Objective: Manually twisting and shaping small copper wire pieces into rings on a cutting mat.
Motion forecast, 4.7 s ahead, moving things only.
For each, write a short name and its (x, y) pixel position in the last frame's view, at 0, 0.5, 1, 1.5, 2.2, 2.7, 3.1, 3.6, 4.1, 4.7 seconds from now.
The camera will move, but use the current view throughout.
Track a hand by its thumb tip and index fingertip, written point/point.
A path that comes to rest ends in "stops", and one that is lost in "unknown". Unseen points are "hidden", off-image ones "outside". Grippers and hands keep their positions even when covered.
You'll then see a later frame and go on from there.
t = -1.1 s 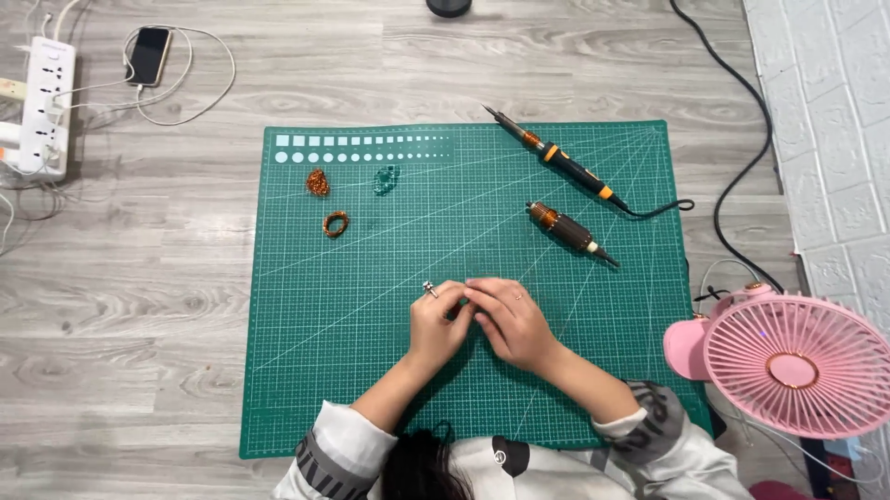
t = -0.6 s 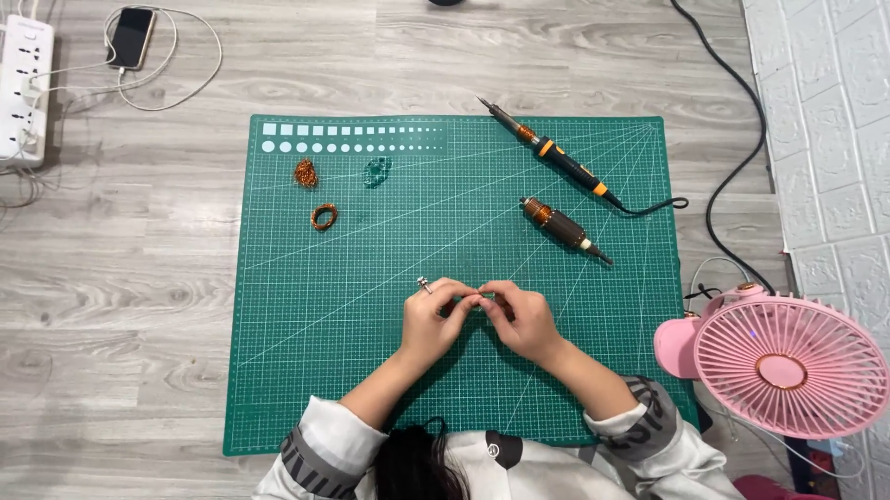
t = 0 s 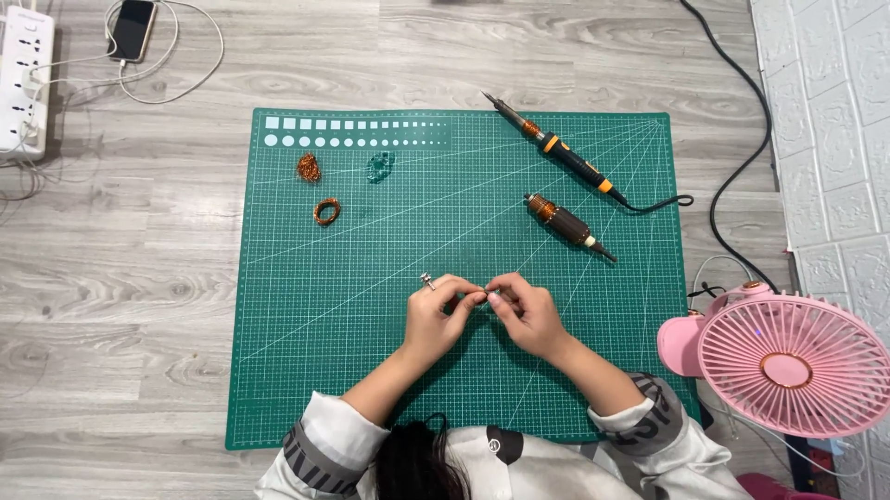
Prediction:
small copper wire piece: (485, 292) (485, 287) (485, 288) (487, 291) (485, 291) (487, 296) (487, 299) (493, 312) stops
left hand: (482, 291)/(483, 293) (483, 288)/(481, 291) (484, 299)/(482, 291) (484, 294)/(486, 292) (484, 297)/(484, 290) (485, 304)/(481, 302) (488, 309)/(484, 309) (496, 321)/(491, 325) stops
right hand: (492, 294)/(486, 292) (484, 296)/(481, 291) (488, 294)/(489, 292) (503, 289)/(483, 291) (492, 290)/(488, 287) (495, 292)/(486, 286) (493, 296)/(483, 291) (495, 314)/(484, 305) (498, 311)/(491, 314) (491, 308)/(487, 312)

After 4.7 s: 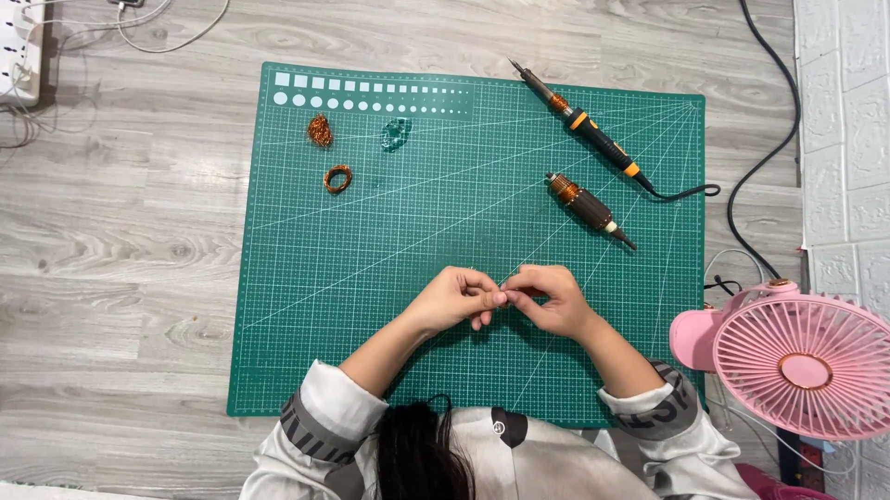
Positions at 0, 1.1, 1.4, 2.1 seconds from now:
left hand: (503, 296)/(500, 301) (495, 278)/(499, 287) stops

